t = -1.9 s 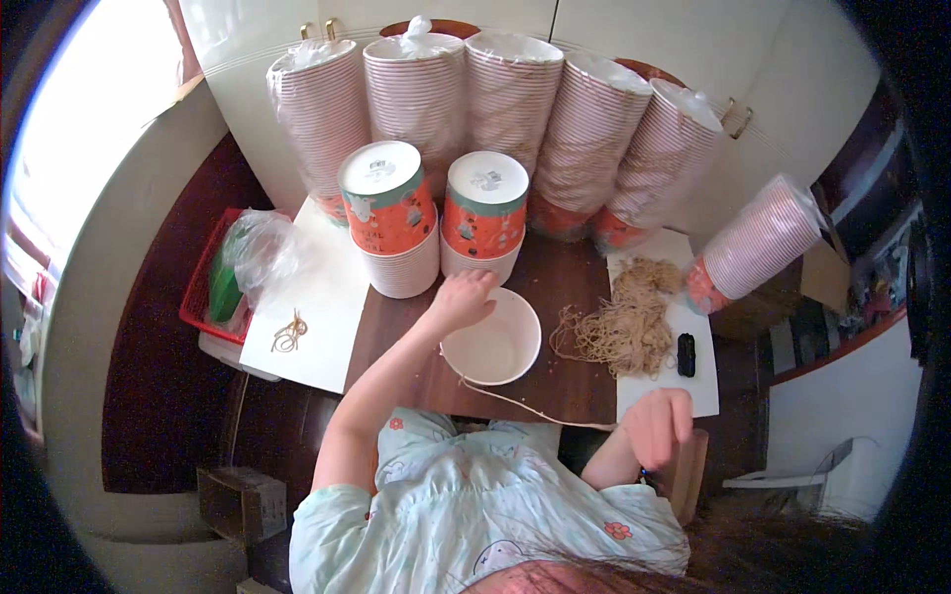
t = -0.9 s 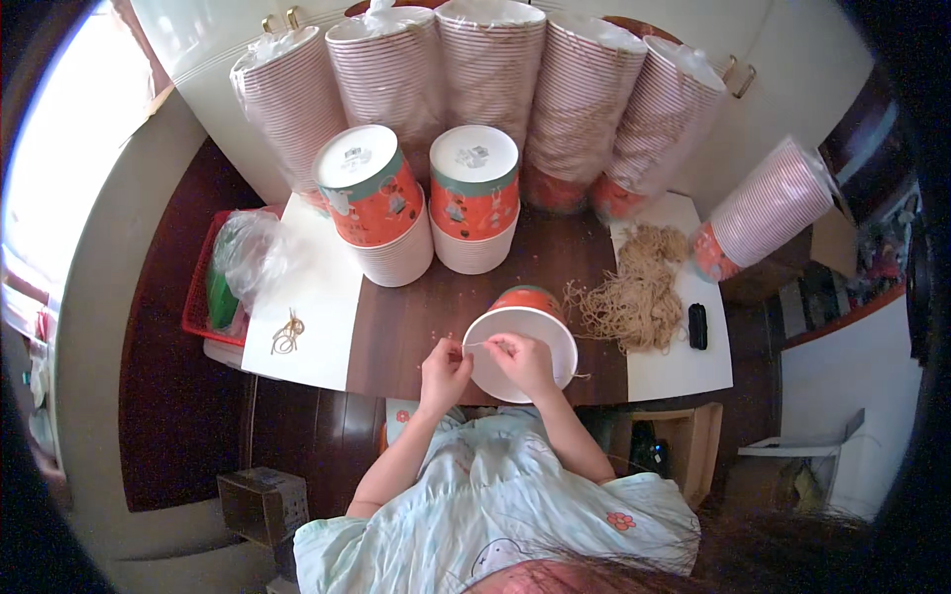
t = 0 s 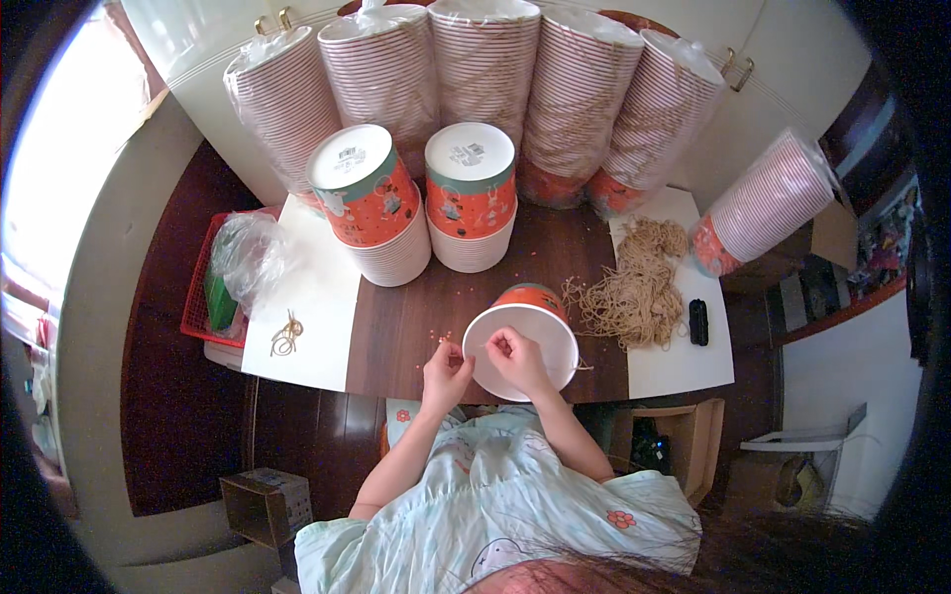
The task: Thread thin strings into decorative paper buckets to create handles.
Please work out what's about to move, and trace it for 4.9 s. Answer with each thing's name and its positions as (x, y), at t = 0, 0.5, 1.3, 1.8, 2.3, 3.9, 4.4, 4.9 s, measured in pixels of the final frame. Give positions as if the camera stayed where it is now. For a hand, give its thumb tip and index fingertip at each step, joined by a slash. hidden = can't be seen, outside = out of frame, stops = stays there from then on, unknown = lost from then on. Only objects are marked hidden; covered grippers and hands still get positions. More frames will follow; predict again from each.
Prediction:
thin tan string: (478, 343) (475, 352) (481, 355) (480, 353) (480, 354) (472, 366) (471, 367) (477, 355)
left hand: (473, 355)/(462, 356) (474, 357)/(464, 356) (476, 359)/(466, 358) (475, 360)/(465, 359) (475, 360)/(466, 359) (467, 371)/(465, 364) (448, 356)/(451, 356) (475, 364)/(473, 361)
right hand: (488, 344)/(493, 342) (480, 346)/(485, 343) (486, 351)/(490, 346) (485, 343)/(490, 337) (486, 343)/(491, 336) (477, 361)/(475, 352) (490, 363)/(487, 349) (491, 359)/(484, 355)

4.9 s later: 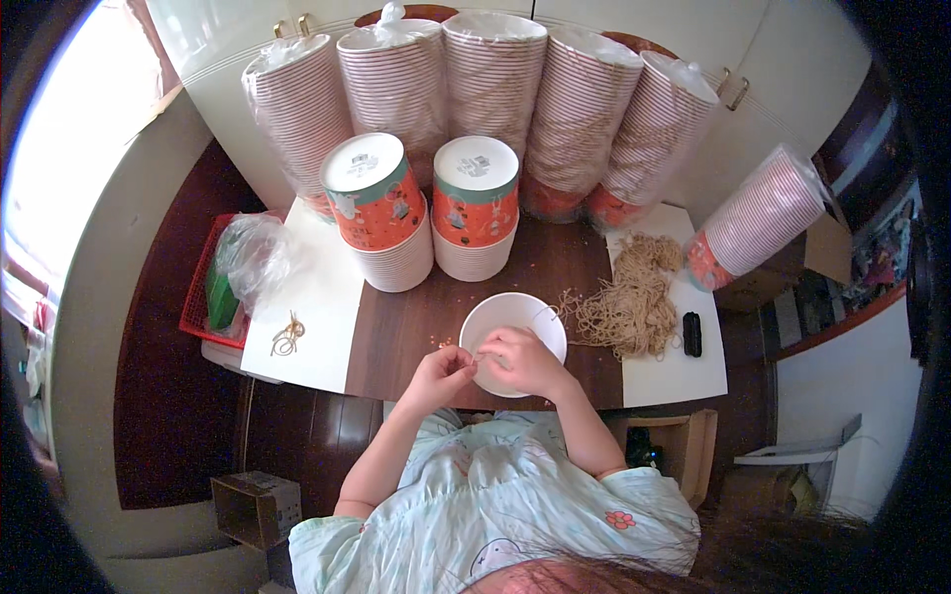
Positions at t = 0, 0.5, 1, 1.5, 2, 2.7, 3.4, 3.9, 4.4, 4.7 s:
right hand: (491, 363)/(484, 359) (482, 367)/(478, 360) (476, 388)/(479, 382) (472, 373)/(474, 366) (474, 371)/(477, 366) (475, 369)/(477, 362) (472, 369)/(475, 362) (473, 377)/(471, 363) (476, 367)/(479, 362) (477, 367)/(481, 363)

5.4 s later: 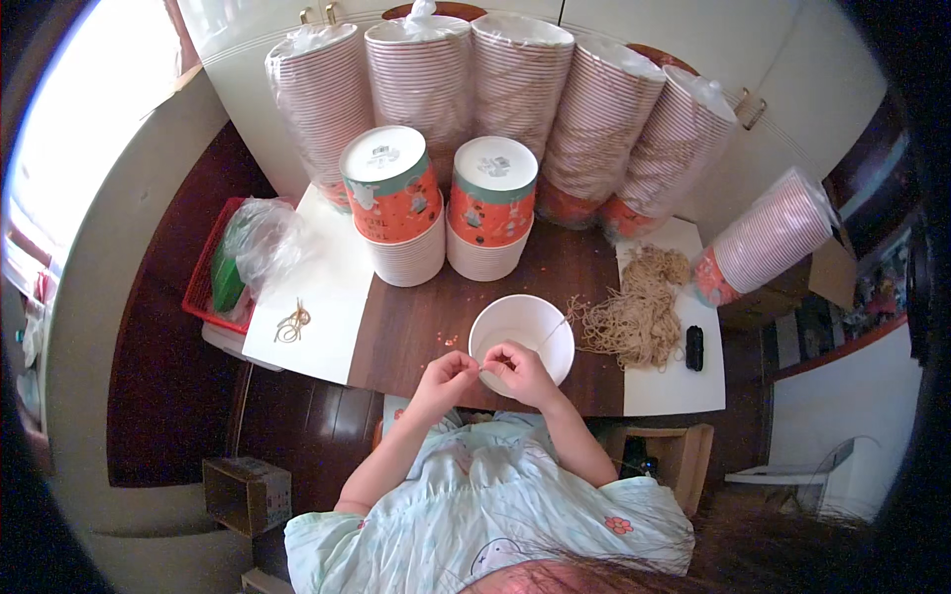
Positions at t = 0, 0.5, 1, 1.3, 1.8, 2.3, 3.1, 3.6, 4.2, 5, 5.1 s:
orange and green paper bucket: (522, 345) (522, 345) (522, 345) (522, 345) (522, 345) (522, 345) (517, 352) (517, 356) (389, 326) (384, 333) (385, 332)
thin tan string: (483, 368) (484, 362) (486, 365) (484, 365) (487, 368) (488, 371) (511, 379) (536, 392) (402, 394) (403, 383) (403, 383)
left hand: (475, 368)/(478, 369) (476, 363)/(478, 363) (477, 365)/(477, 364) (481, 369)/(475, 362) (471, 379)/(466, 372) (470, 379)/(467, 371) (464, 382)/(465, 378) (468, 363)/(464, 367) (372, 377)/(369, 376) (363, 377)/(351, 362) (364, 378)/(351, 362)
right hand: (485, 364)/(488, 361) (487, 364)/(490, 361) (488, 362)/(491, 362) (484, 360)/(485, 356) (496, 361)/(508, 350) (499, 368)/(508, 358) (513, 376)/(524, 368) (502, 416)/(507, 401) (429, 416)/(427, 405) (425, 395)/(414, 376) (424, 393)/(413, 375)

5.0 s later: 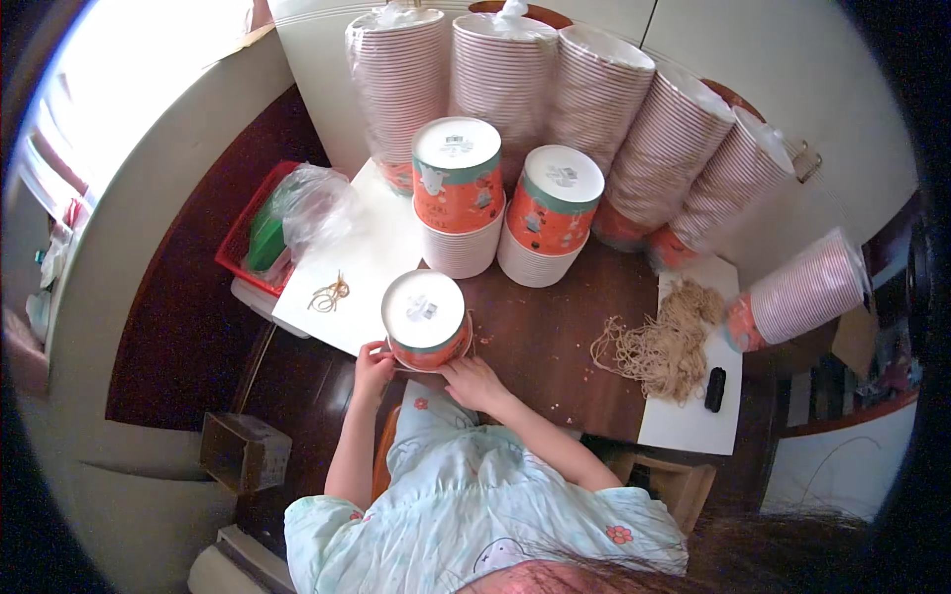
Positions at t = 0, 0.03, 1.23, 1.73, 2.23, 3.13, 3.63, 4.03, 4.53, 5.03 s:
orange and green paper bucket: (426, 319) (428, 319) (363, 286) (362, 268) stops
thin tan string: (431, 373) (431, 372) (406, 336) (399, 322) (414, 312) stops
orange and green paper bucket: (458, 177) (458, 177) (458, 177) (458, 177) (458, 177) (461, 175) (454, 119) (440, 234) (509, 327) (508, 377)
left hand: (391, 360)/(380, 342) (391, 361)/(381, 343) (361, 309)/(357, 292) (361, 292)/(355, 273) (436, 322)/(417, 305) (453, 182)/(445, 166) (422, 134)/(406, 118) (331, 234)/(356, 211) (448, 336)/(470, 333) (464, 393)/(467, 385)
right hand: (450, 388)/(443, 368) (449, 386)/(442, 366) (425, 375)/(417, 355) (451, 389)/(448, 372) (455, 392)/(453, 376) (455, 389)/(454, 375) (454, 387)/(454, 374) (456, 385)/(456, 374) (568, 341)/(562, 319) (562, 377)/(552, 350)

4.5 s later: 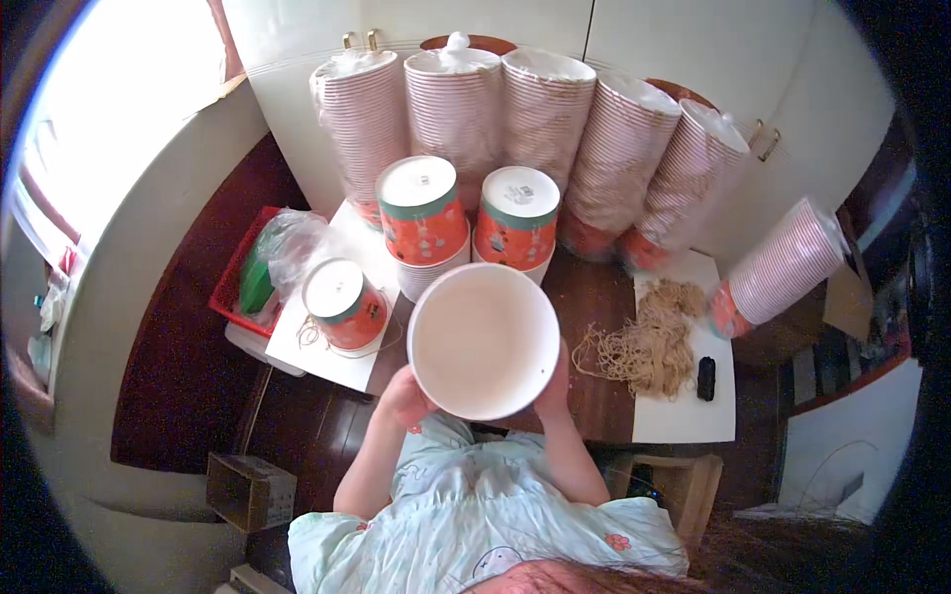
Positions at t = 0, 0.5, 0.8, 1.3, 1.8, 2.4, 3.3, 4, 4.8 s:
orange and green paper bucket: (483, 342) (490, 391) (511, 382) stops
thin tan string: hidden hidden hidden (589, 339) (576, 298) (508, 359) (476, 359) (472, 358) (468, 360)
left hand: (428, 356)/(449, 352) (453, 412)/(456, 405) (460, 409)/(457, 394) (447, 400)/(444, 386) (455, 377)/(455, 369) (496, 369)/(503, 371) (469, 364)/(465, 359) (462, 363)/(468, 357) (460, 369)/(462, 366)
right hand: (544, 349)/(537, 330) (544, 385)/(533, 362) (572, 355)/(572, 354) (601, 323)/(602, 322) (594, 298)/(589, 298) (515, 360)/(512, 360) (478, 363)/(478, 361) (480, 358)/(485, 356) (478, 364)/(478, 360)

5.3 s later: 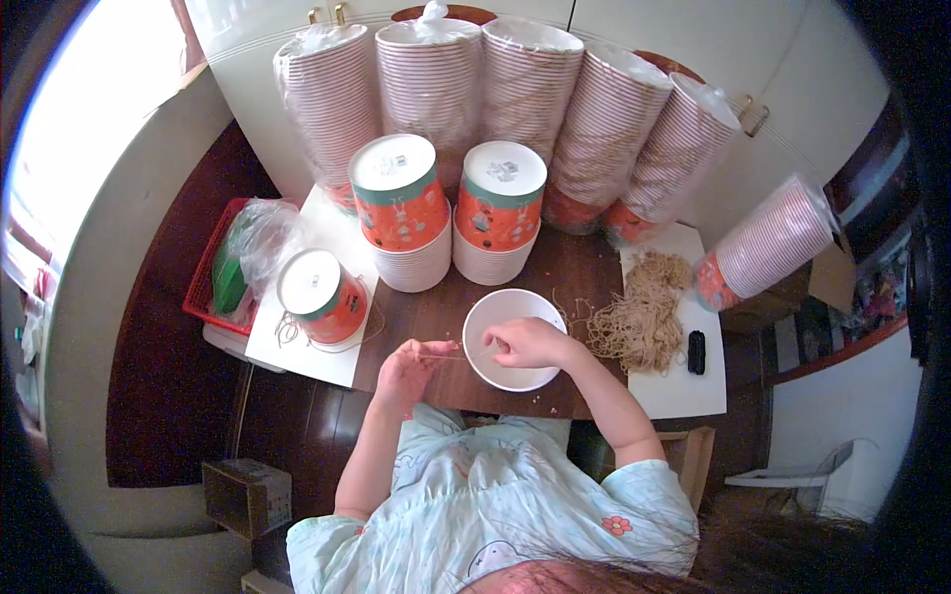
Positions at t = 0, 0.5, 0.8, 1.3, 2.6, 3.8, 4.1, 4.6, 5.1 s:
thin tan string: (462, 356) (484, 349) (478, 349) (469, 363) (465, 351) stops
left hand: (422, 350)/(424, 359) (476, 353)/(479, 349) (474, 352)/(476, 352) (461, 348)/(460, 347) (457, 357)/(458, 349) (467, 357)/(459, 341) (465, 355)/(458, 339) (460, 353)/(456, 338) (466, 357)/(464, 354)
right hand: (500, 358)/(492, 346) (500, 347)/(491, 347) (488, 353)/(483, 347) (475, 382)/(478, 375) (477, 354)/(478, 351) (477, 354)/(479, 350) (482, 351)/(483, 340) (476, 354)/(475, 350) (478, 349)/(477, 345)

